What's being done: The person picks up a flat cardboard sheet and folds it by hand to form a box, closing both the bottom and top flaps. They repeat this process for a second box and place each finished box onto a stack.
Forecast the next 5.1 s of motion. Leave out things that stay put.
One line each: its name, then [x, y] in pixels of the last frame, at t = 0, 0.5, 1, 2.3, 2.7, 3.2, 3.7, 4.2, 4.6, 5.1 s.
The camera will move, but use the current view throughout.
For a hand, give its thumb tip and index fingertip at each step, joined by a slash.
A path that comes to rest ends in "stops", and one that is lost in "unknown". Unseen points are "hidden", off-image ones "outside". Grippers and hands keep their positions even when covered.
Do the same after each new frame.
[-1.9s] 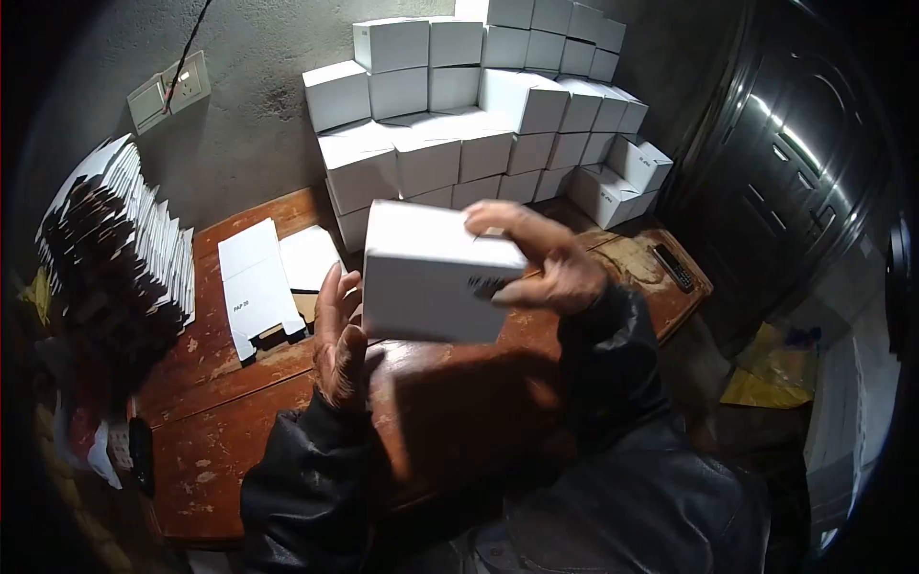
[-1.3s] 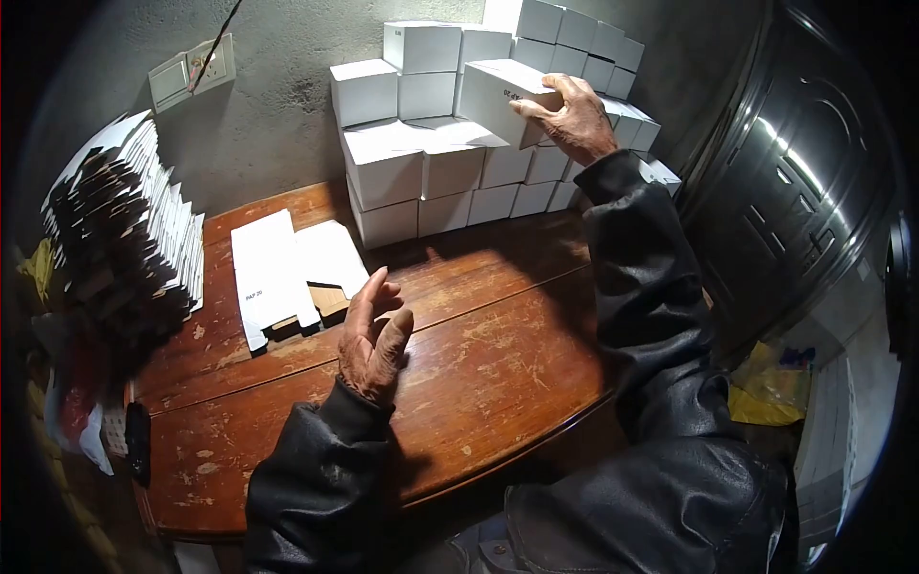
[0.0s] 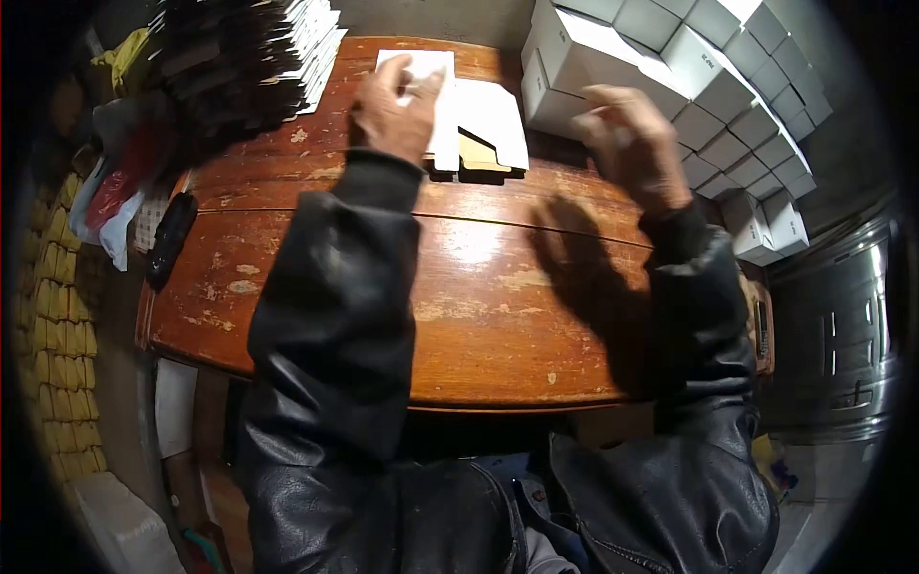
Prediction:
white folding cardboard box: [451, 112] [437, 109] [434, 103] [537, 183] [585, 242] [591, 218] [594, 242] [590, 252] stops
left hand: [442, 69]/[412, 59] [406, 113]/[380, 105] [406, 92]/[385, 94] [484, 103]/[502, 51] [538, 191]/[537, 133] [552, 156]/[564, 143] [561, 173]/[568, 154] [560, 167]/[566, 151] [578, 188]/[581, 165] [563, 167]/[561, 187]
right hand: [586, 122]/[597, 100] [486, 143]/[501, 126] [497, 142]/[502, 117] [692, 201]/[674, 137] [639, 217]/[628, 171] [663, 209]/[660, 171] [659, 214]/[679, 143] [654, 192]/[638, 167] [638, 198]/[633, 173] [640, 203]/[618, 187]

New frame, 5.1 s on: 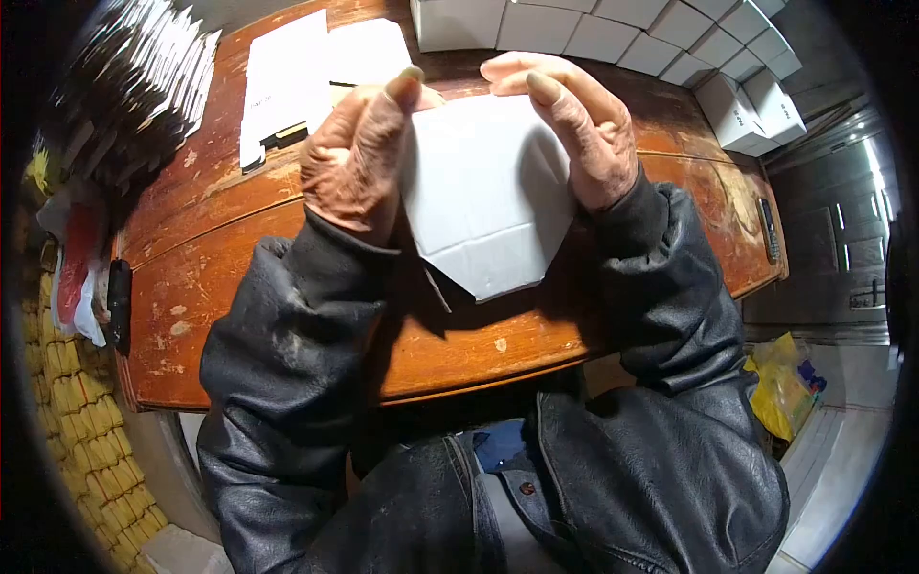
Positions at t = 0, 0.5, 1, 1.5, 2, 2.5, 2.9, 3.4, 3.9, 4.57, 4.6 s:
white folding cardboard box: [485, 194] [490, 188] [486, 208] [491, 183] [500, 181] [504, 178] [502, 171] [504, 170] [502, 172] [507, 182] [506, 182]
left hand: [395, 86]/[421, 110] [427, 97]/[426, 85] [410, 100]/[416, 100] [357, 66]/[395, 83] [365, 74]/[419, 43] [443, 114]/[443, 55] [397, 104]/[420, 54] [453, 160]/[446, 34] [464, 162]/[456, 52] [469, 130]/[456, 67] [474, 133]/[458, 68]
right hand: [538, 95]/[504, 83] [539, 74]/[507, 81] [562, 69]/[495, 91] [547, 76]/[530, 92] [695, 221]/[606, 66] [588, 177]/[558, 93] [572, 167]/[564, 91] [543, 165]/[547, 61] [562, 159]/[551, 79] [534, 150]/[529, 105] [534, 149]/[529, 103]

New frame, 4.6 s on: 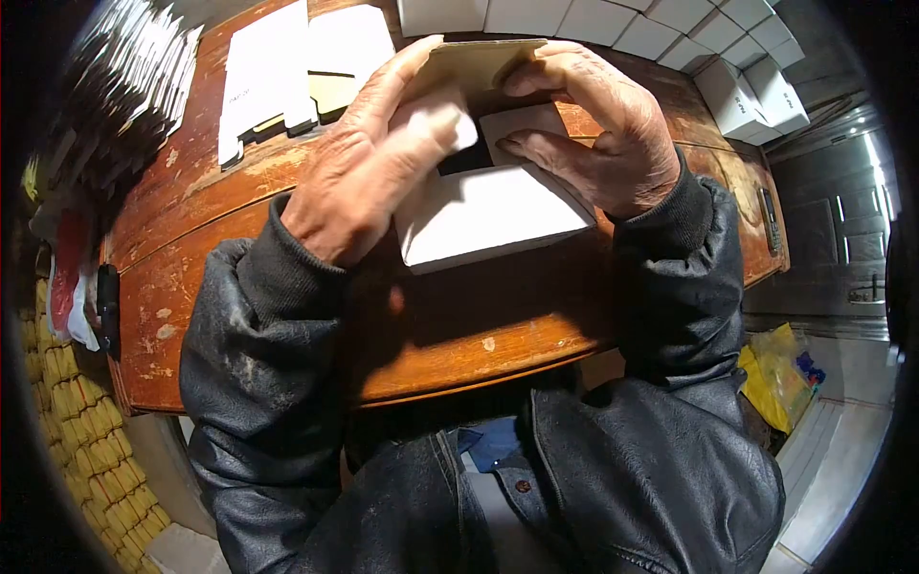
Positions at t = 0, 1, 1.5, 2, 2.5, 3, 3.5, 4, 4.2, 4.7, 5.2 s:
white folding cardboard box: [488, 172] [467, 202] [464, 198] [469, 192] [468, 193] [473, 191] [476, 190] [489, 190] [488, 189] [520, 184] [524, 177]
left hand: [445, 119]/[433, 48] [391, 138]/[447, 90] [378, 136]/[440, 84] [466, 167]/[448, 77] [467, 171]/[448, 79] [461, 171]/[449, 86] [429, 133]/[439, 89] [416, 110]/[440, 85] [415, 114]/[441, 90] [405, 96]/[437, 82] [353, 62]/[398, 59]
right hand: [520, 135]/[513, 84] [534, 179]/[488, 122] [506, 180]/[477, 127] [505, 187]/[495, 141] [508, 190]/[483, 118] [501, 188]/[493, 108] [502, 174]/[496, 117] [493, 172]/[502, 124] [504, 201]/[497, 106] [568, 302]/[528, 138] [585, 257]/[551, 113]

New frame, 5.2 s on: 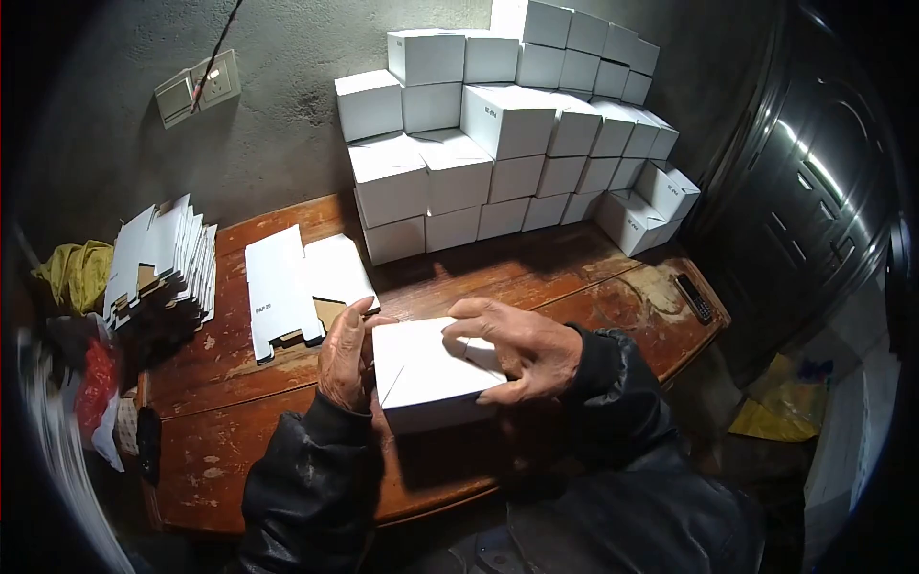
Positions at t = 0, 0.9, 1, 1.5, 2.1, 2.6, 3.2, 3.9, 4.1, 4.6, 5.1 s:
white folding cardboard box: [438, 373] [624, 92] [691, 116] [692, 157] [648, 199] stops
white folding cardboard box: [304, 287] [304, 287] [304, 287] [304, 287] [304, 287] [304, 287] [304, 287] [304, 287] [304, 287] [304, 287] [286, 261]
left hand: [354, 316]/[374, 302] [375, 318]/[381, 305] [382, 322]/[385, 307] [390, 329]/[393, 311] [399, 334]/[403, 316] [407, 339]/[407, 320] [409, 343]/[406, 326] [247, 285]/[230, 278] [255, 278]/[235, 278] [255, 281]/[245, 281] [227, 292]/[226, 281]
right hand: [490, 400]/[451, 335] [694, 119]/[690, 88] [750, 119]/[741, 100] [731, 179]/[736, 168] [658, 204]/[678, 194] [655, 213]/[681, 195] [645, 207]/[660, 192] [356, 306]/[377, 294] [339, 308]/[371, 277] [326, 322]/[356, 275] [328, 320]/[342, 273]

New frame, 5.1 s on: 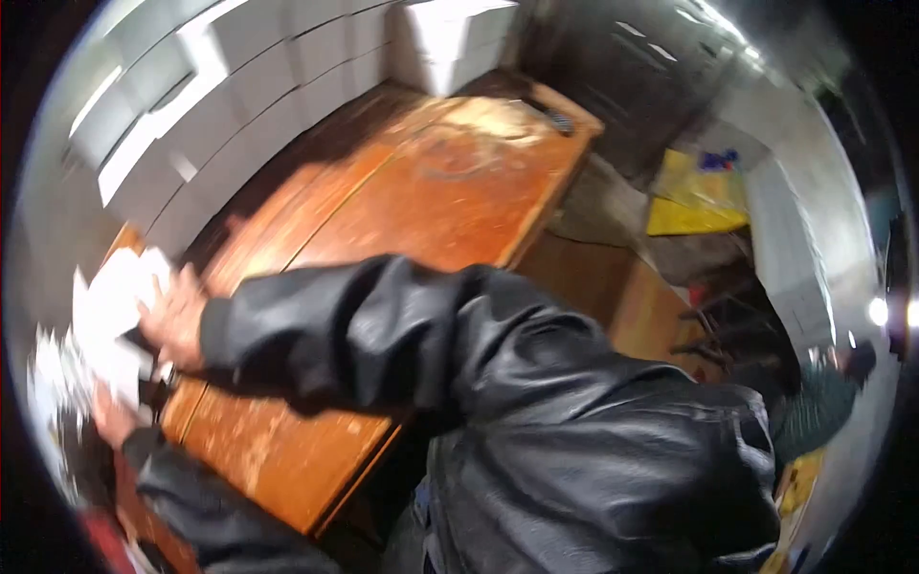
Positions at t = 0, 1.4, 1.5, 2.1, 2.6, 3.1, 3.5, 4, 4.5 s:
white folding cardboard box: [118, 316] [106, 382] [103, 380] [190, 359] [216, 379] [225, 384] [223, 385] [223, 375] [216, 380]
left hand: [105, 382]/[100, 372] [78, 394]/[94, 327] [81, 400]/[99, 333] [120, 349]/[147, 308] [179, 357]/[157, 336] [182, 350]/[172, 328] [166, 359]/[160, 326] [138, 360]/[143, 327] [156, 394]/[146, 340]
right hand: [163, 350]/[146, 296] [191, 358]/[157, 380] [191, 367]/[158, 385] [178, 305]/[177, 247] [180, 319]/[175, 309] [188, 312]/[184, 285] [180, 301]/[178, 256] [188, 276]/[190, 254] [183, 284]/[187, 273]

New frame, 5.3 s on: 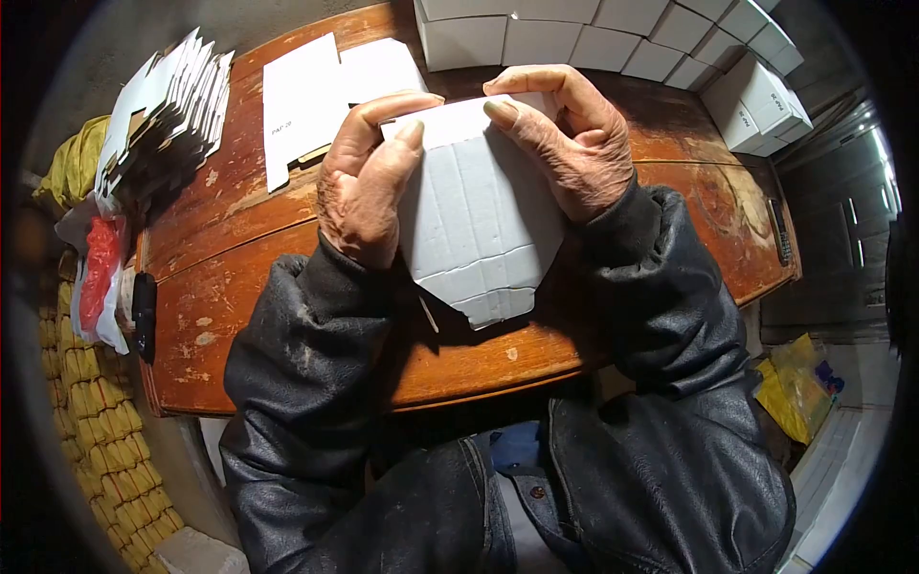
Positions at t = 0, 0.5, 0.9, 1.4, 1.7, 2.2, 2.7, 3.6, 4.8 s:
white folding cardboard box: [478, 212] [482, 214] [484, 216] [486, 216] [489, 216] [485, 222] [485, 222] [461, 133] [476, 152]
left hand: [403, 139]/[431, 105] [417, 152]/[382, 65] [413, 155]/[423, 87] [409, 124]/[429, 97] [406, 129]/[446, 119] [425, 128]/[455, 122] [393, 106]/[430, 102] [325, 83]/[372, 87] [415, 123]/[386, 78]
right hand: [497, 121]/[499, 94] [501, 120]/[499, 97] [500, 121]/[495, 100] [494, 129]/[504, 103] [499, 138]/[500, 121] [504, 114]/[491, 112] [529, 111]/[497, 84] [538, 82]/[527, 85] [515, 125]/[525, 48]

